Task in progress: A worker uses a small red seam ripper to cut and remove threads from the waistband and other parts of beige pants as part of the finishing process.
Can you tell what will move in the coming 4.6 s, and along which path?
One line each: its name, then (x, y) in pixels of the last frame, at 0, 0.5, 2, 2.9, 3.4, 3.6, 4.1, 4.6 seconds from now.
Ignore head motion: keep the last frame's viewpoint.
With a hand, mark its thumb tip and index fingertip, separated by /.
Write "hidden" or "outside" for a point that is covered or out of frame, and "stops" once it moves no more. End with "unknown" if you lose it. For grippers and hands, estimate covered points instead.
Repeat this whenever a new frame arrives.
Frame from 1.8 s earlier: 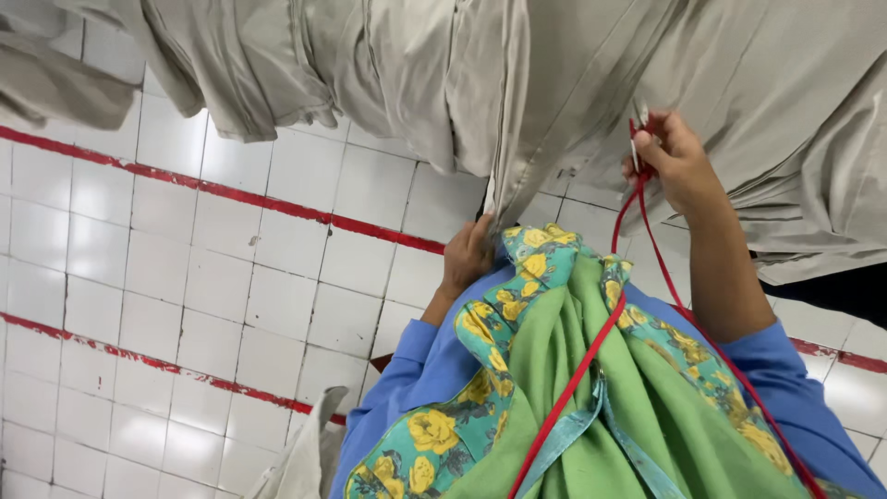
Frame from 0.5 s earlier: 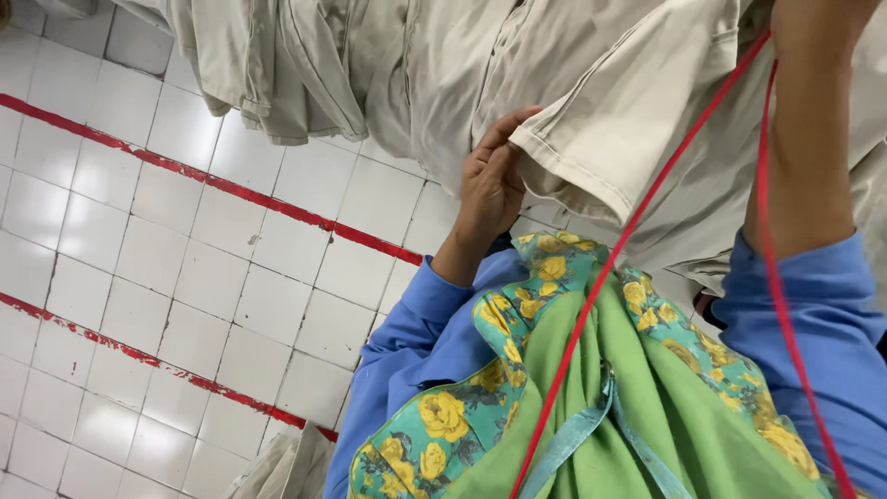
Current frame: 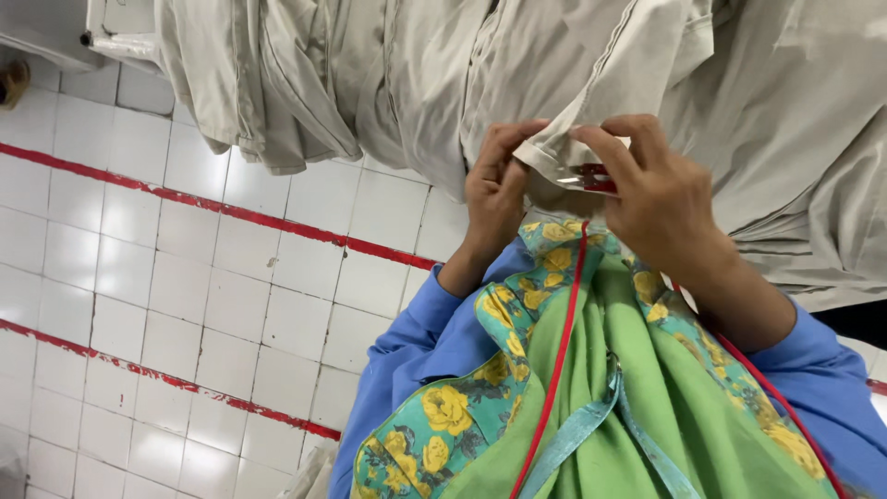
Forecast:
red thread snips: (590, 177) (749, 45) outside (715, 154) (661, 142) (651, 148) (650, 141) (676, 132)
beige pants: (603, 83) (641, 86) (623, 90) (641, 70) (640, 70) (635, 71) (632, 69) (629, 65)
left hand: (533, 165)/(545, 134) (548, 122)/(582, 103) (600, 146)/(593, 151) (611, 146)/(612, 158) (599, 146)/(600, 157) (597, 144)/(601, 152) (591, 139)/(599, 149) (593, 137)/(601, 144)
right hand: (619, 185)/(588, 139) (682, 104)/(710, 104) (627, 14)/(662, 36) (672, 155)/(662, 146) (665, 153)/(658, 122) (654, 155)/(644, 133) (656, 146)/(645, 129) (653, 161)/(653, 109)

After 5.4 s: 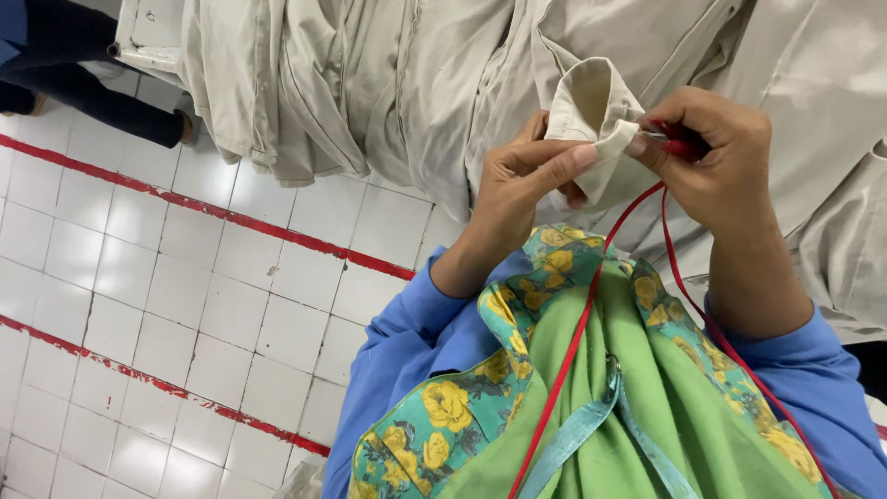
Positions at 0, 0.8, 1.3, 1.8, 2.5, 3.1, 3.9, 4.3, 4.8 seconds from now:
red thread snips: (675, 143) (686, 183) (698, 191) (680, 204) (762, 249) (722, 155) (700, 162) (689, 158) (686, 168)
beige pants: (603, 97) (612, 91) (626, 88) (631, 86) (703, 78) (679, 82) (670, 80) stops
left hand: (589, 165)/(599, 160) (602, 151)/(617, 150) (606, 155)/(622, 157) (610, 162)/(625, 164) (675, 150)/(689, 152) (645, 143)/(659, 153) (640, 144)/(656, 151) (644, 144)/(662, 146) (647, 153)/(664, 159)
right hand: (621, 143)/(645, 138) (656, 139)/(648, 161) (677, 136)/(654, 151) (660, 152)/(646, 163) (693, 243)/(706, 191) (718, 170)/(722, 136) (704, 181)/(701, 151) (696, 184)/(696, 145) (700, 175)/(694, 161)

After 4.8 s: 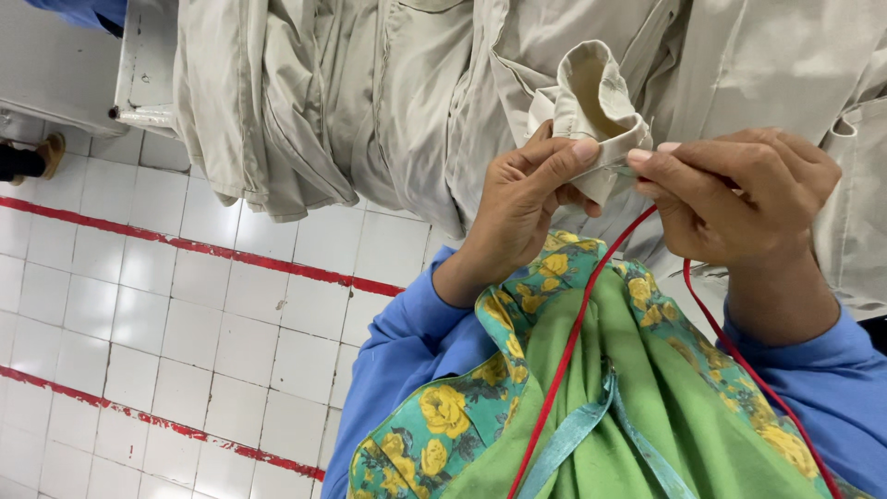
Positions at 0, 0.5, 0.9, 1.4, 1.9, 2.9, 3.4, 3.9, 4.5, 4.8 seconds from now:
red thread snips: (626, 169) (854, 161) (780, 261) (804, 333) (769, 236) (791, 105) (781, 28) (772, 57) (824, 91) outside
beige pants: (596, 90) (557, 118) (657, 160) (746, 174) (696, 41) (723, 10) (701, 10) outside outside outside
left hand: (589, 159)/(608, 162) (347, 254)/(354, 250) (637, 237)/(636, 225) (693, 282)/(708, 255) outside (645, 77)/(657, 67) (611, 79)/(648, 61) (700, 93)/(711, 84) (735, 99)/(755, 75) (711, 87)/(723, 57)
right hand: (639, 174)/(633, 161) (846, 178)/(862, 152) (771, 252)/(772, 241) (790, 327)/(787, 314) (751, 232)/(760, 218) (771, 89)/(763, 83) (728, 54)/(750, 74) (720, 65)/(708, 87) (773, 58)/(773, 65) (837, 132)/(809, 138)

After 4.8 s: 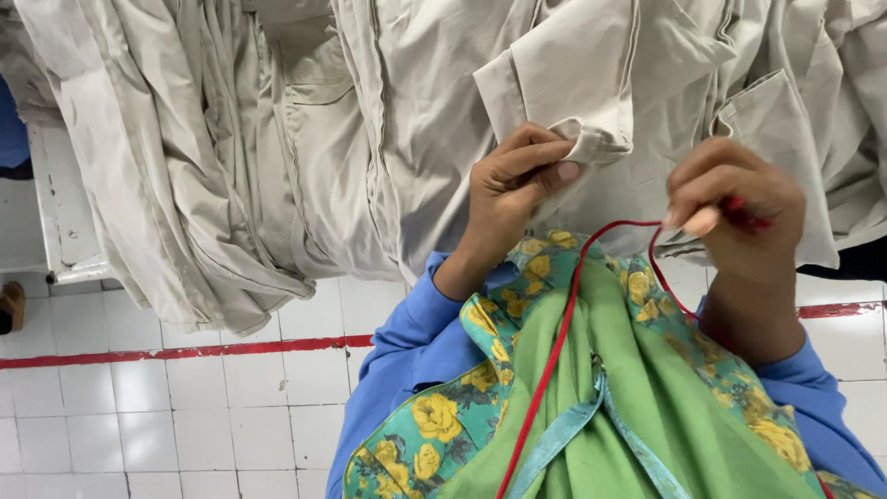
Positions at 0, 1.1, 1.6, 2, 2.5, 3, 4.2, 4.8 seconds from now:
red thread snips: (730, 208) (610, 54) (691, 104) (561, 80) (656, 14) (555, 68) (537, 93) (546, 76)
beige pants: (568, 76) (562, 20) (557, 42) (537, 16) (537, 18) (545, 27) (528, 9) (538, 24)
left hand: (576, 179)/(576, 155) (520, 36)/(521, 4) (485, 116)/(491, 104) (484, 121)/(512, 90) (474, 118)/(509, 88) (472, 122)/(517, 94) (467, 118)/(509, 84) (468, 120)/(513, 87)
right hand: (683, 228)/(671, 215) (603, 67)/(620, 38) (667, 111)/(675, 100) (539, 69)/(530, 48) (644, 27)/(625, 29) (546, 81)/(553, 56) (542, 71)/(523, 77) (534, 85)/(542, 62)

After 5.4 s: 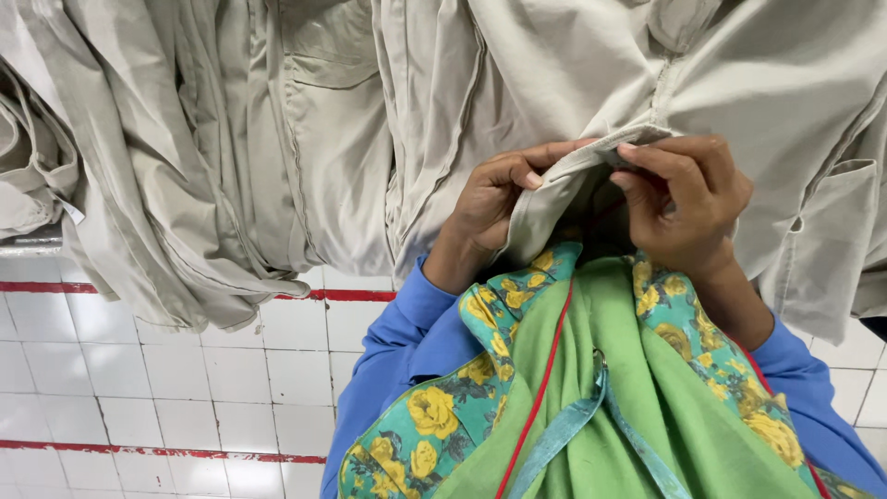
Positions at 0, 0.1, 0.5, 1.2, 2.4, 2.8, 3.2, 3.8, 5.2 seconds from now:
red thread snips: (631, 166) (692, 167) (669, 186) (690, 124) (774, 119) (805, 114) (801, 116) (779, 112) (789, 113)
beige pants: (644, 90) (646, 88) (648, 86) (659, 86) (687, 94) (691, 90) (689, 89) (697, 83) (700, 81)
left hand: (535, 192)/(592, 153) (533, 195)/(588, 155) (590, 175)/(607, 126) (644, 53)/(721, 1) (743, 48)/(702, 78) (757, 41)/(720, 72) (755, 36)/(722, 67) (750, 20)/(729, 57) (755, 18)/(735, 55)
right hand: (627, 175)/(640, 156) (668, 174)/(688, 146) (673, 189)/(663, 164) (671, 121)/(679, 114) (754, 138)/(775, 88) (780, 127)/(798, 87) (782, 128)/(802, 87) (765, 125)/(788, 94) (779, 118)/(795, 88)

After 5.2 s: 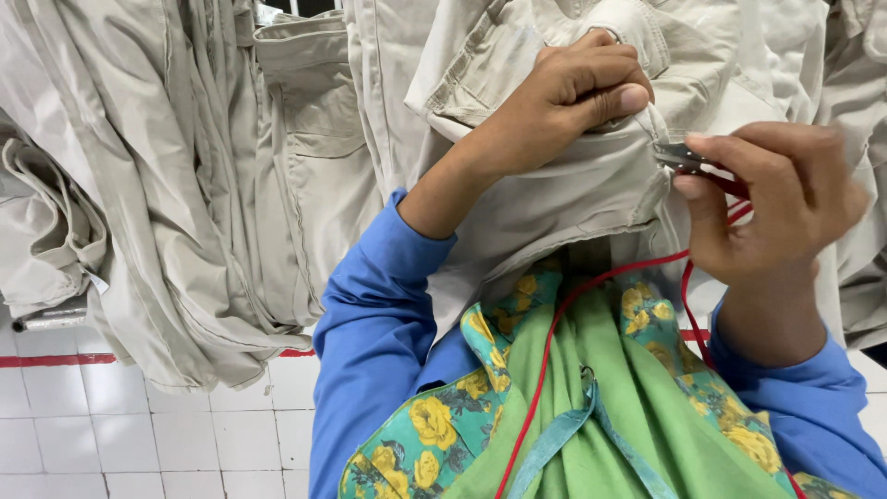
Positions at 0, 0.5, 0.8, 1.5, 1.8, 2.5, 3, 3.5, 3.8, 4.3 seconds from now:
red thread snips: (697, 165) (687, 188) (660, 212) (711, 190) (675, 192) (680, 175) (644, 217) (663, 217) (658, 209) (671, 216)
beige pants: (621, 146) (624, 147) (622, 148) (619, 146) (615, 179) (611, 170) (617, 133) (616, 125) stops
left hand: (648, 100)/(647, 124) (624, 113)/(630, 127) (624, 107)/(622, 122) (638, 188)/(639, 193) (624, 177)/(625, 185) (622, 151)/(629, 176) (611, 164)/(602, 174) (602, 186)/(601, 188) stops
right hand: (689, 170)/(699, 145) (683, 218)/(691, 156) (627, 199)/(648, 183) (696, 218)/(676, 168) (670, 200)/(675, 173) (687, 188)/(689, 167) (659, 224)/(637, 198) (646, 220)/(653, 193) (640, 214)/(652, 188) (651, 216)/(658, 195)

